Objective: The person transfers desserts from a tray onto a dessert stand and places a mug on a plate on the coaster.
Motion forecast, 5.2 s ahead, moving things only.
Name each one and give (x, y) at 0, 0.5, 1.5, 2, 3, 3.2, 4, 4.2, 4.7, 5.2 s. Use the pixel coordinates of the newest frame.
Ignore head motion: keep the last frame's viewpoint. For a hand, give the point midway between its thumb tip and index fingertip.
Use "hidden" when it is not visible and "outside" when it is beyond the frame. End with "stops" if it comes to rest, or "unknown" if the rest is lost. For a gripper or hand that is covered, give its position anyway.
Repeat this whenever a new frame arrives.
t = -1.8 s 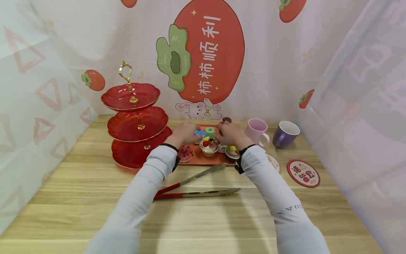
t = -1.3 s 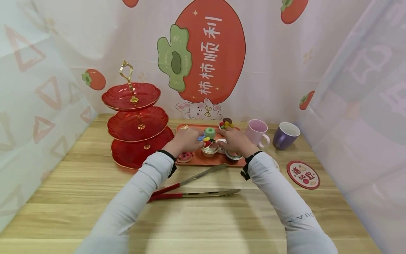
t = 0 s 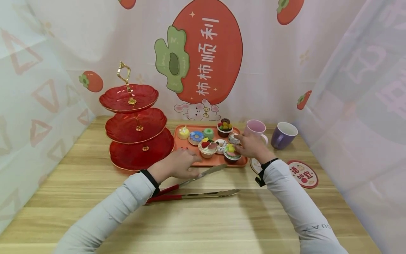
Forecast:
metal tongs with red handles: (189, 188) (189, 188) (189, 188) (190, 188) (188, 187) (188, 185) (189, 185) (189, 180) (189, 175) (183, 170)
left hand: (198, 170) (186, 186) (165, 199) (161, 200) (161, 198) (161, 195) (162, 192) (161, 190) (158, 184) (154, 182)
right hand: (231, 142) (233, 142) (241, 151) (244, 161) (246, 170) (245, 170) (249, 167) (249, 165) (247, 160) (245, 156)

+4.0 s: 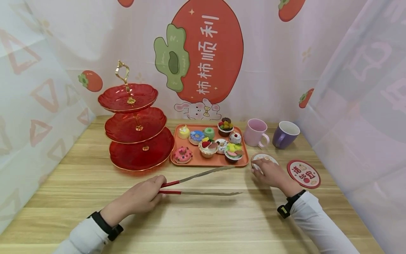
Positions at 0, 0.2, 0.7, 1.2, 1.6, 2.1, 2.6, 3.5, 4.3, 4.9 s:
metal tongs with red handles: (189, 185) (189, 180) (189, 176) (183, 170) (180, 168) (178, 167) (169, 164) stops
left hand: (162, 193) (161, 191) (158, 184) (153, 182) (151, 181) (152, 180) (141, 179) (144, 178) stops
right hand: (250, 167) (250, 165) (249, 160) (246, 156) (245, 154) (245, 156) stops

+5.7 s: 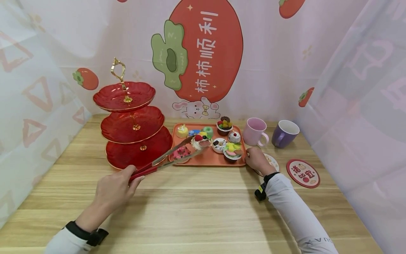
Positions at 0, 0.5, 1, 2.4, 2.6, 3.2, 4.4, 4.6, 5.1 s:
metal tongs with red handles: (162, 162) (146, 157) (137, 160) (122, 164) (121, 164) (122, 165) (114, 178) (112, 180) (106, 184)
cream cupcake with red berries: (200, 143) (185, 135) (177, 134) (159, 137) (158, 138) stops
left hand: (134, 178) (120, 177) (112, 179) (97, 185) (97, 186) (97, 187) (86, 202) (84, 204) (78, 209)

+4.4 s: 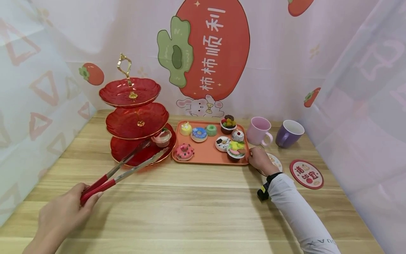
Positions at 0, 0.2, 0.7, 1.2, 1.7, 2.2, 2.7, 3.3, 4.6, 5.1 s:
metal tongs with red handles: (118, 174) (116, 175) (110, 179) (118, 180) (132, 176) (148, 171) (159, 169) (173, 167) (198, 161) (200, 160)
left hand: (91, 196) (89, 199) (82, 204) (91, 203) (104, 199) (120, 190) (135, 183) (149, 180) (176, 170) (178, 168)

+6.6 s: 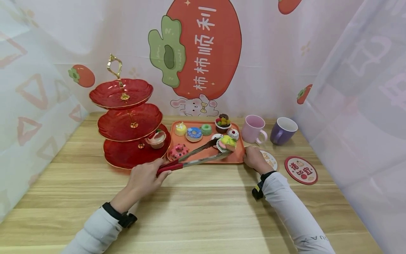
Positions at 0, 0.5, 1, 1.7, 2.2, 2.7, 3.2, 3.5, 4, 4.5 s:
metal tongs with red handles: (187, 159) (171, 158) (156, 159) (139, 165) (124, 170) (108, 178) (88, 182) (82, 181) stops
cupcake with yellow and pink topping: (226, 145) (211, 139) (196, 136) (181, 137) (169, 139) (157, 142) (137, 143) (131, 144) (125, 145) (123, 146)
left hand: (164, 171) (146, 173) (130, 175) (113, 184) (99, 190) (83, 200) (60, 207) (53, 206) (51, 203) (50, 202)

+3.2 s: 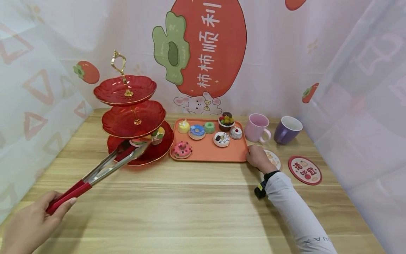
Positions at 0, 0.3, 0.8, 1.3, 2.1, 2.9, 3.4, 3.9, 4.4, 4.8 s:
metal tongs with red handles: (92, 178) (86, 177) (85, 176) (85, 176) (82, 179) (78, 185) (76, 189) (96, 181) (114, 176) (134, 170)
cupcake with yellow and pink topping: (140, 140) (134, 141) (128, 142) (126, 143) stops
left hand: (64, 201) (57, 200) (56, 198) (55, 197) (51, 202) unknown

